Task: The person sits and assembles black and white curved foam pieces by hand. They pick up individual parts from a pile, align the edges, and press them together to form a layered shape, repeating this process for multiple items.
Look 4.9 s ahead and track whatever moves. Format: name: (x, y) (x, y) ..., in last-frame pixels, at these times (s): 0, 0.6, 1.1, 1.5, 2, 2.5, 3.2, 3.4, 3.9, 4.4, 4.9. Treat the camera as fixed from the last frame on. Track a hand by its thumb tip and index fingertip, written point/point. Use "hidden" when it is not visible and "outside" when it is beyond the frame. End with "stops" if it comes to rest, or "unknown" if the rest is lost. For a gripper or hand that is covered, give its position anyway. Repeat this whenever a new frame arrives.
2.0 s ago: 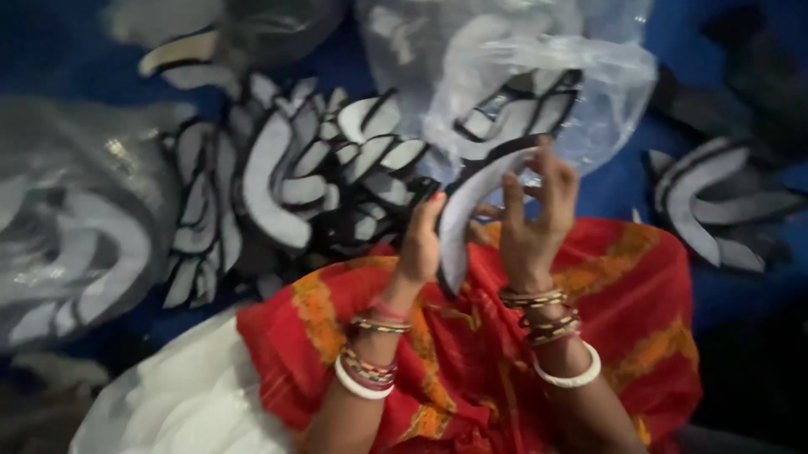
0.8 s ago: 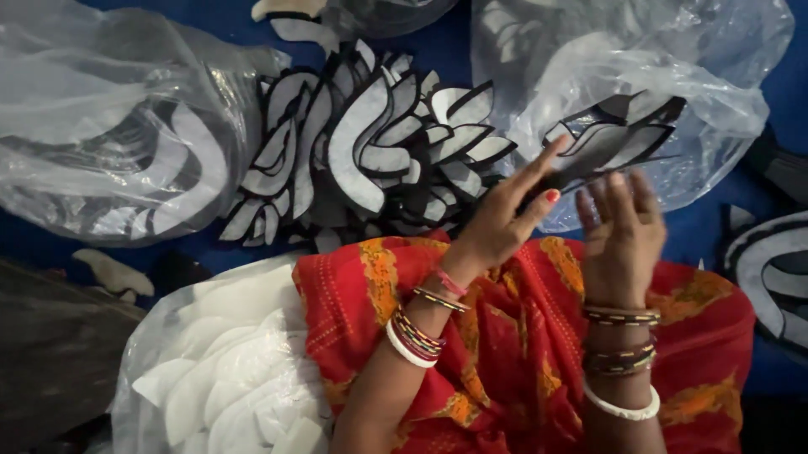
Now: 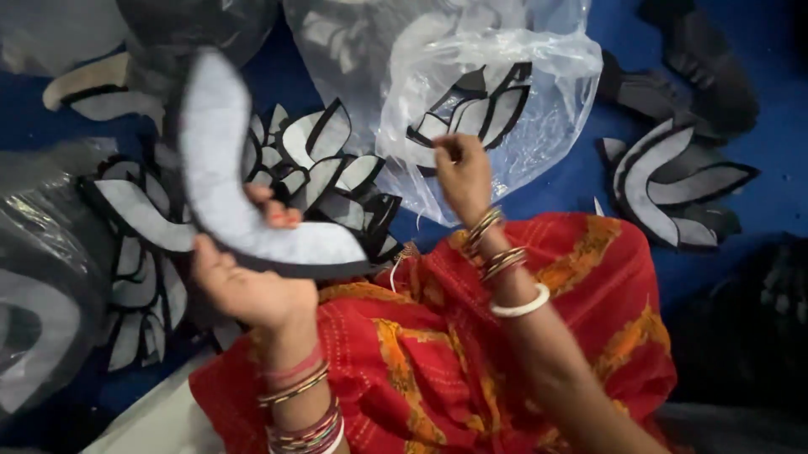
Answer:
stack of curved black and white foam pieces: (227, 208) (330, 187) (384, 210) (390, 215) (392, 214) (394, 215) (395, 214) (391, 216) (325, 195) (328, 198) (294, 204)
curved black and white foam piece: (452, 149) (458, 158) (403, 206) (413, 203) (409, 202) (405, 204) (402, 209) (400, 209) (334, 189) (336, 192) (301, 197)
left hand: (187, 240)/(225, 188) (297, 190)/(338, 160) (352, 197)/(383, 183) (371, 203)/(389, 183) (371, 207)/(390, 186) (377, 204)/(406, 184) (383, 207)/(408, 208) (377, 207)/(406, 218) (308, 192)/(350, 189) (311, 192)/(345, 181) (270, 198)/(304, 180)
right hand: (435, 146)/(434, 138) (470, 178)/(478, 166) (425, 187)/(426, 191) (427, 181)/(431, 184) (425, 185)/(430, 186) (424, 189)/(427, 188) (415, 194)/(424, 196) (413, 194)/(422, 197) (381, 253)/(386, 219) (371, 266)/(387, 219) (374, 268)/(371, 225)

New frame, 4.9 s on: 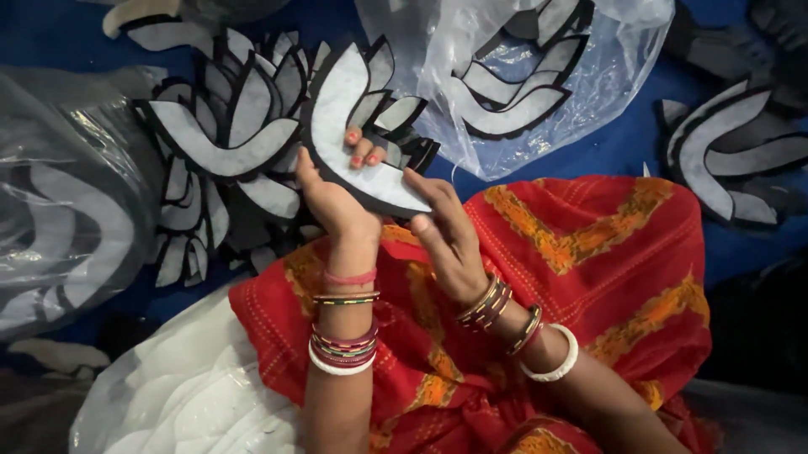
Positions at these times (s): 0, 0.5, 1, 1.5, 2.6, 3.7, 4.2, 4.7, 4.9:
stack of curved black and white foam pieces: (326, 151) (319, 154) (323, 147) (409, 172) (409, 167) (133, 115) (65, 186) (160, 233) (174, 224)
curved black and white foam piece: (333, 144) (334, 146) (341, 138) (458, 165) (436, 161) (264, 176) (369, 183) (267, 186) (180, 163)
left hand: (300, 144)/(337, 127) (292, 141)/(327, 123) (298, 141)/(345, 143) (378, 160)/(429, 206) (388, 149)/(448, 167) (142, 151)/(192, 128) (48, 236)/(99, 170) (108, 287)/(131, 254) (123, 275)/(150, 235)
right hand: (410, 224)/(408, 177) (409, 232)/(417, 185) (414, 238)/(408, 220) (536, 111)/(525, 75) (499, 149)/(529, 113) (324, 158)/(348, 112) (292, 213)/(294, 207) (246, 158)/(252, 132) (357, 78)/(358, 56)

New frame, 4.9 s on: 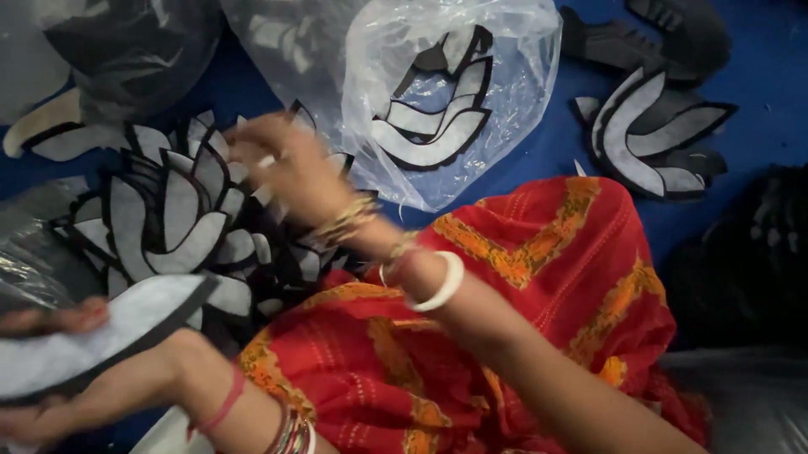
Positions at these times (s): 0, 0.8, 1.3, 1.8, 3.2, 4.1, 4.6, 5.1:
stack of curved black and white foam pieces: (69, 347) (249, 207) (326, 217) (331, 224) (340, 220) (260, 210) (223, 233) (194, 237)
curved black and white foam piece: (424, 153) (414, 161) (347, 204) (347, 208) (354, 209) (273, 201) (233, 223) (203, 228)
left hand: (11, 422)/(42, 367) (215, 213)/(268, 184) (321, 225)/(308, 196) (310, 215)/(341, 194) (320, 223)/(345, 204) (240, 214)/(287, 191) (191, 227)/(222, 191) (172, 237)/(194, 212)
right hand: (244, 157)/(242, 137) (421, 176)/(425, 171) (348, 207)/(349, 206) (350, 205)/(350, 206) (357, 206)/(356, 202) (333, 249)/(349, 214) (310, 302)/(319, 223) (327, 294)/(318, 271)

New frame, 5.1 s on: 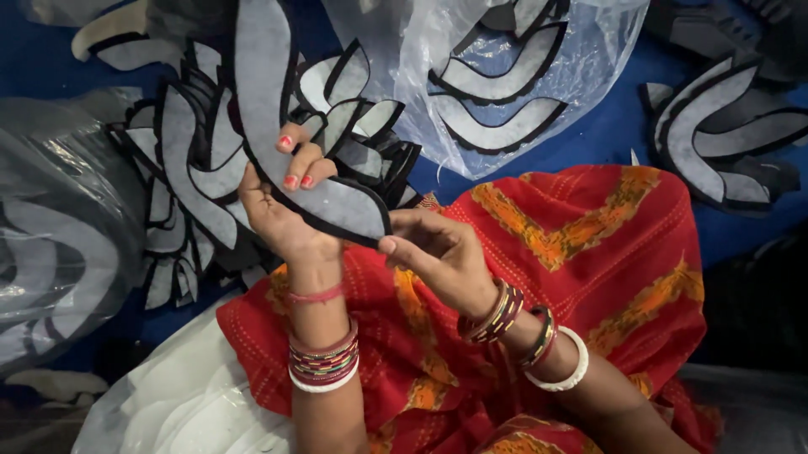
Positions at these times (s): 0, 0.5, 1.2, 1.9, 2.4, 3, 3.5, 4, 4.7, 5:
stack of curved black and white foam pieces: (270, 166) (279, 171) (289, 176) (339, 176) (381, 168) (345, 170) (97, 207) (127, 194) (315, 133) (398, 138)
curved black and white foam piece: (278, 159) (287, 163) (298, 168) (354, 169) (395, 164) (359, 167) (170, 245) (206, 223) stops
curved black and white foam piece: (497, 87) (497, 87) (497, 87) (497, 87) (497, 87) (497, 87) (497, 87) (518, 76) (512, 69) (444, 141)
left hand: (249, 163)/(272, 141) (259, 168)/(276, 145) (264, 172)/(299, 137) (307, 175)/(371, 174) (345, 187)/(423, 183) (329, 169)/(371, 158) (104, 231)/(121, 223) (108, 229)/(144, 174) (281, 141)/(331, 114) (363, 137)/(408, 120)
right hand: (390, 245)/(383, 221) (394, 245)/(395, 198) (404, 237)/(404, 202) (437, 100)/(417, 81) (463, 101)/(484, 37) (405, 122)/(423, 83) (256, 251)/(247, 225) (478, 96)/(478, 86) (522, 69)/(535, 66) (479, 111)/(490, 107)

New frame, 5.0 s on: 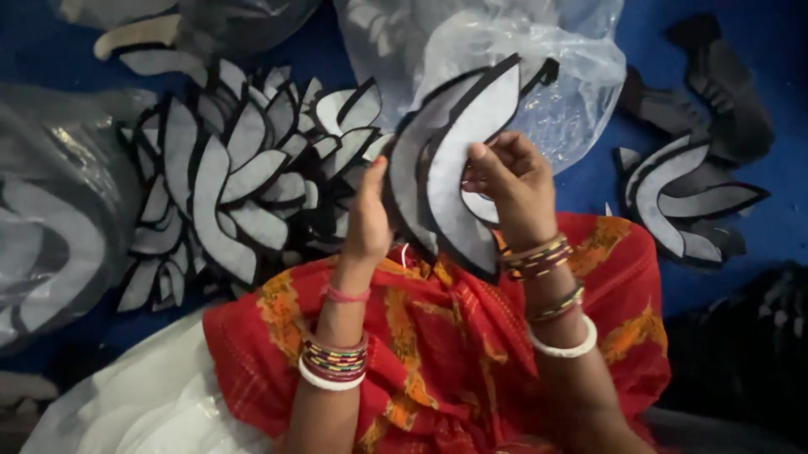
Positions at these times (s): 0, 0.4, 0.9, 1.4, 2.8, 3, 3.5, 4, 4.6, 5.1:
stack of curved black and white foam pieces: (404, 164) (406, 187) (406, 188) (416, 176) (329, 170) (327, 168) (339, 169) (392, 201) (522, 262) (521, 262)
curved black and white foam piece: (448, 170) (417, 180) (417, 180) (438, 165) (411, 145) (414, 142) (449, 135) (604, 163) (592, 228) (562, 241)
left hand: (374, 158)/(414, 150) (387, 165)/(420, 156) (387, 170)/(414, 160) (394, 173)/(424, 166) (305, 160)/(342, 154) (303, 161)/(339, 154) (316, 168)/(358, 172) (367, 197)/(432, 186) (517, 308)/(543, 267) (515, 297)/(520, 238)
right hand: (481, 149)/(489, 147) (459, 152)/(465, 158) (460, 151)/(467, 160) (463, 151)/(470, 159) (407, 241)/(408, 221) (408, 241)/(410, 220) (418, 222)/(417, 199) (475, 161)/(466, 140) (617, 189)/(541, 178) (575, 186)/(544, 183)

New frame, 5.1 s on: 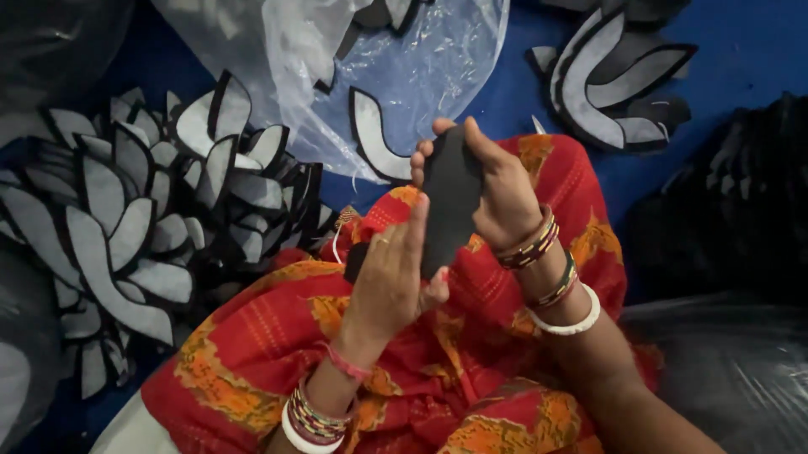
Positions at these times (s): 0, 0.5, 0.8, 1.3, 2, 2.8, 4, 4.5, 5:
stack of curved black and white foam pieces: (442, 227) (420, 200) (339, 215) (202, 207) (254, 189) (309, 191) (315, 185) (288, 192) (225, 213)
curved black and white foam piece: (447, 219) (425, 193) (349, 208) (181, 173) hidden hidden hidden hidden hidden
curved black and white foam piece: (379, 154) (379, 154) (379, 154) (379, 154) (380, 164) (320, 178) (325, 175) (297, 183) (233, 203)
left hand: (448, 266)/(431, 203) (413, 247)/(398, 181) (320, 218)/(365, 192) (244, 204)/(291, 181) (225, 202)/(263, 167) (290, 192)/(336, 161) (298, 195)/(344, 162) (270, 195)/(319, 170) (191, 212)/(226, 171)
right hand: (475, 120)/(438, 128) (450, 96)/(427, 106) (389, 95)/(371, 84) (183, 143)/(140, 104) (381, 165)/(390, 145) (339, 189)/(344, 168) (342, 190)/(347, 171) (335, 214)/(335, 189) (331, 271)/(329, 215)

